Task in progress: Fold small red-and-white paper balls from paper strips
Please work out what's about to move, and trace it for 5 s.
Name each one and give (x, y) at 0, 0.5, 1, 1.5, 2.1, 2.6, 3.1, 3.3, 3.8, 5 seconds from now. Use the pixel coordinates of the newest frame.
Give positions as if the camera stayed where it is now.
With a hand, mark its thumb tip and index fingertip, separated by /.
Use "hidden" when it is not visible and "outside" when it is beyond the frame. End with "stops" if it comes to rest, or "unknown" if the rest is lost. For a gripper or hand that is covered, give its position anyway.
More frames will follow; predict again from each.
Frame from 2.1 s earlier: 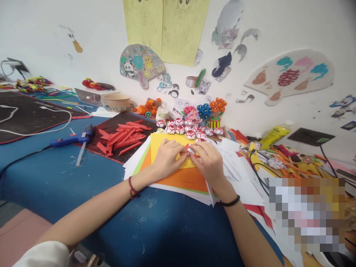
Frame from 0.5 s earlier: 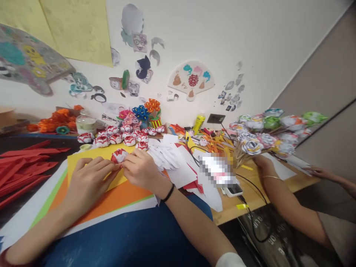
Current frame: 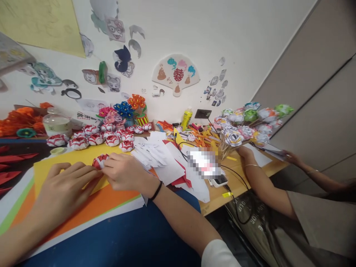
red-and-white folded paper ball: (101, 162) (101, 163) (101, 164) (99, 162) (99, 160) (102, 164) (102, 164) (104, 165) (98, 171) (96, 173)
left hand: (101, 177)/(97, 181) (97, 182)/(100, 185) (95, 183)/(100, 186) (91, 176)/(100, 174) (96, 171)/(98, 168) (98, 169)/(101, 171) (98, 165)/(97, 169) (99, 168)/(97, 169) (96, 168)/(96, 172) (81, 170)/(84, 176)
right hand: (110, 173)/(110, 175) (111, 178)/(112, 181) (111, 179)/(112, 183) (113, 170)/(110, 172) (110, 166)/(112, 168) (110, 167)/(109, 170) (103, 167)/(105, 167) (105, 166)/(106, 168) (98, 170)/(101, 170) (96, 171)/(88, 173)

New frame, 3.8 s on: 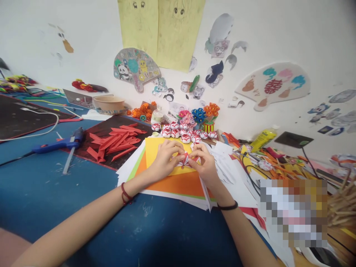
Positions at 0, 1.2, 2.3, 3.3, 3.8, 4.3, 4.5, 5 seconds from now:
red-and-white folded paper ball: (186, 159) (190, 161) (188, 163) (182, 152) (180, 158) (177, 152) (177, 153) (178, 154)
left hand: (186, 156)/(184, 159) (188, 155)/(185, 159) (185, 153)/(183, 156) (177, 147)/(176, 150) (178, 151)/(176, 155) (175, 147)/(174, 149) (175, 146)/(175, 149) (178, 147)/(177, 151)
right hand: (187, 158)/(188, 159) (190, 159)/(182, 157) (187, 161)/(182, 164) (185, 159)/(193, 159) (183, 162)/(184, 169) (188, 155)/(187, 155) (190, 152)/(188, 149) (181, 162)/(181, 159)

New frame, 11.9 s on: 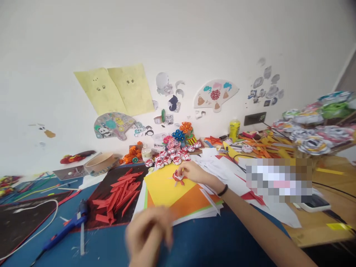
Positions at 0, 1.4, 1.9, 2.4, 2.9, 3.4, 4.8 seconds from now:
right hand: (186, 171)/(179, 175) (184, 176)/(185, 181) (184, 177)/(185, 180) (184, 177)/(186, 181) (184, 178)/(184, 179) (186, 179)/(186, 184) (188, 177)/(186, 181)

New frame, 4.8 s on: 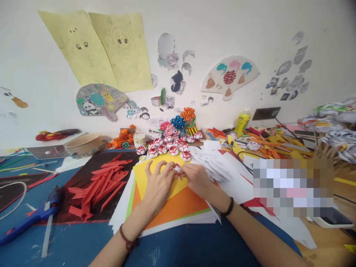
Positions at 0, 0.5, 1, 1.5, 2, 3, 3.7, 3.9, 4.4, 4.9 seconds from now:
red-and-white folded paper ball: (177, 170) (176, 170) (177, 170) (177, 171) (180, 171) (185, 177) (182, 177) (179, 172) (180, 173) (182, 172)
left hand: (171, 175)/(177, 175) (173, 171)/(173, 173) (173, 172)/(174, 175) (170, 169)/(172, 170) (173, 172)/(173, 172) (178, 174)/(176, 178) (177, 172)/(173, 176) (173, 169)/(172, 169) (181, 180)/(183, 176) (177, 177)/(182, 174)
right hand: (185, 172)/(182, 177) (181, 171)/(180, 174) (179, 172)/(181, 174) (182, 161)/(178, 161) (181, 167)/(178, 172) (179, 175)/(178, 179) (177, 179)/(177, 181) (178, 170)/(177, 173) (178, 167)/(175, 170) (179, 165)/(176, 170)

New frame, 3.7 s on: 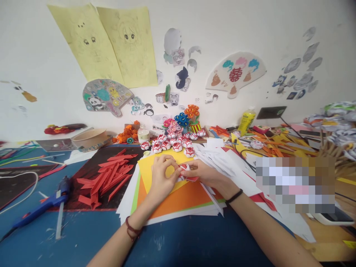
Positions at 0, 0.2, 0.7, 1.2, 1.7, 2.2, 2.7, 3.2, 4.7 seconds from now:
red-and-white folded paper ball: (186, 171) (183, 166) (184, 167) (186, 166) (181, 161) (177, 157) (179, 165) (179, 165) (186, 170)
left hand: (181, 167)/(178, 170) (177, 163)/(176, 163) (185, 174)/(187, 170) (181, 171)/(186, 169) (178, 166)/(178, 168) (179, 169)/(181, 167) (180, 174)/(182, 176) (180, 168)/(179, 169) (181, 166)/(179, 169)
right hand: (182, 173)/(181, 175) (183, 164)/(181, 168) (183, 161)/(179, 165) (184, 159)/(180, 164) (181, 164)/(182, 158) (185, 164)/(185, 169) (184, 170)/(185, 178) (184, 165)/(182, 169) (186, 164)/(180, 168)

